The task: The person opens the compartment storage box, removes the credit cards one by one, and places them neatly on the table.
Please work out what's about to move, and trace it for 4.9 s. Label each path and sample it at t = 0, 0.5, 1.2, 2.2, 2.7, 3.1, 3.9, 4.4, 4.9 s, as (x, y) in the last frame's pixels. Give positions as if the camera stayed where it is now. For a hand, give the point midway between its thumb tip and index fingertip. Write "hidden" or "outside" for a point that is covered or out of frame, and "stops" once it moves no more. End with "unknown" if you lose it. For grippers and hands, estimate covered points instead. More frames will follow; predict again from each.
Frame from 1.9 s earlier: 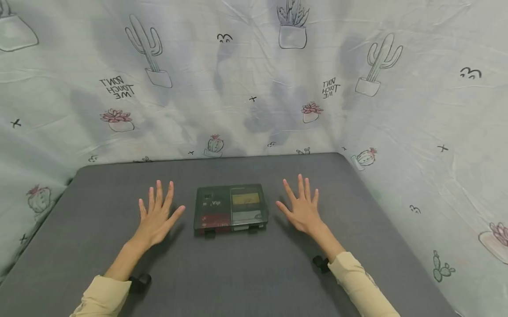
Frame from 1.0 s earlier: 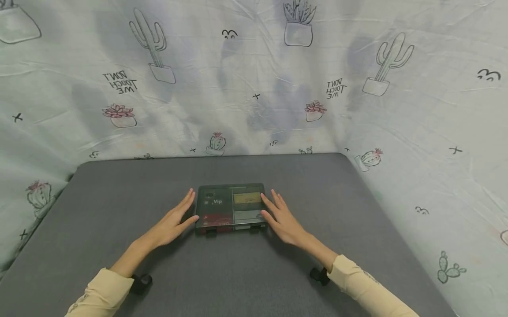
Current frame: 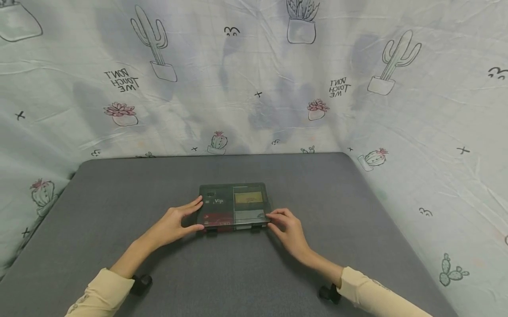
right hand: (264, 222) (261, 235) (248, 228) (252, 235) (247, 247) (227, 232) (209, 225) stops

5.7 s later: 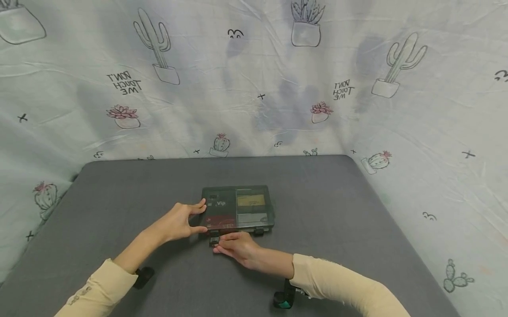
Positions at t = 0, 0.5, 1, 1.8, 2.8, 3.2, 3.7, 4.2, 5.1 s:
dark translucent compartment storage box: (237, 210) (236, 211) (237, 210) (236, 211) (235, 209) (234, 207) (235, 204) (234, 195) (234, 191)
right hand: (216, 244) (247, 244) (274, 233) (268, 222) (270, 206) (270, 193) (269, 179) (264, 161) (260, 158)

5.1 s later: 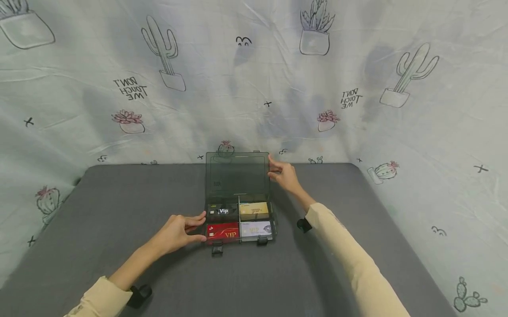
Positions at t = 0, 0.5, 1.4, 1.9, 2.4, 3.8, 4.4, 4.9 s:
right hand: (265, 165) (263, 169) (263, 175) (263, 178) (263, 178) (280, 215) (269, 228) (262, 227)

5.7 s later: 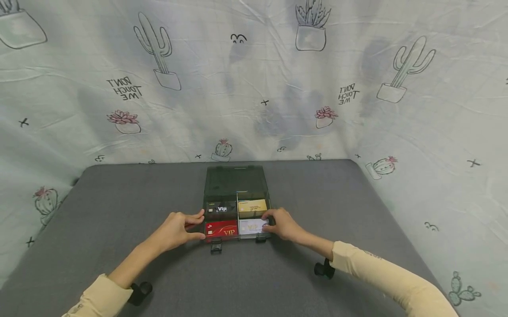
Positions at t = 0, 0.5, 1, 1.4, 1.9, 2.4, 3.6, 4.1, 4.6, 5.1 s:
silver-white VIP card: (254, 226) (255, 225) (260, 219) (262, 223) (263, 225) (272, 216) (295, 198) (295, 194) (292, 189) (292, 184)
right hand: (261, 226) (261, 224) (261, 211) (264, 217) (267, 228) (276, 219) (300, 202) (299, 196) (296, 191) (295, 186)

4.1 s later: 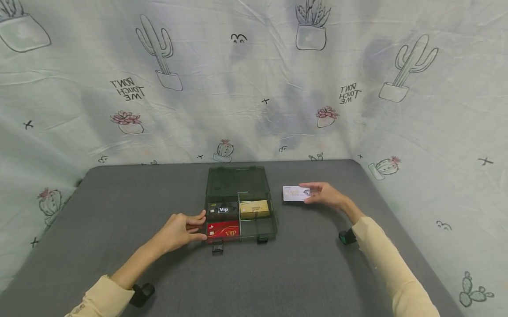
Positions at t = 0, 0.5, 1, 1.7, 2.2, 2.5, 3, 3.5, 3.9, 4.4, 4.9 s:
silver-white VIP card: (297, 193) (293, 189) (293, 183) (291, 179) stops
right hand: (301, 195) (297, 191) (296, 186) (296, 181) stops

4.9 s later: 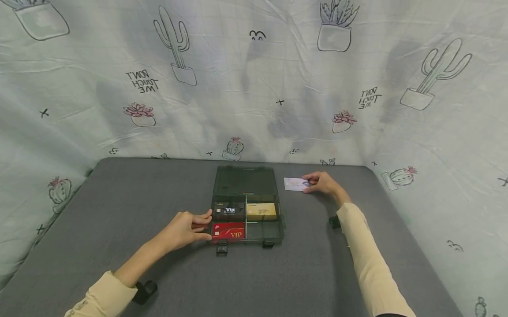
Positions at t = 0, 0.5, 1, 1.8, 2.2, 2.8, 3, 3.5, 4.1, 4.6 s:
right hand: (302, 186) (302, 186) (309, 183) (295, 196) (285, 209) (273, 208) (272, 206) (271, 209) stops

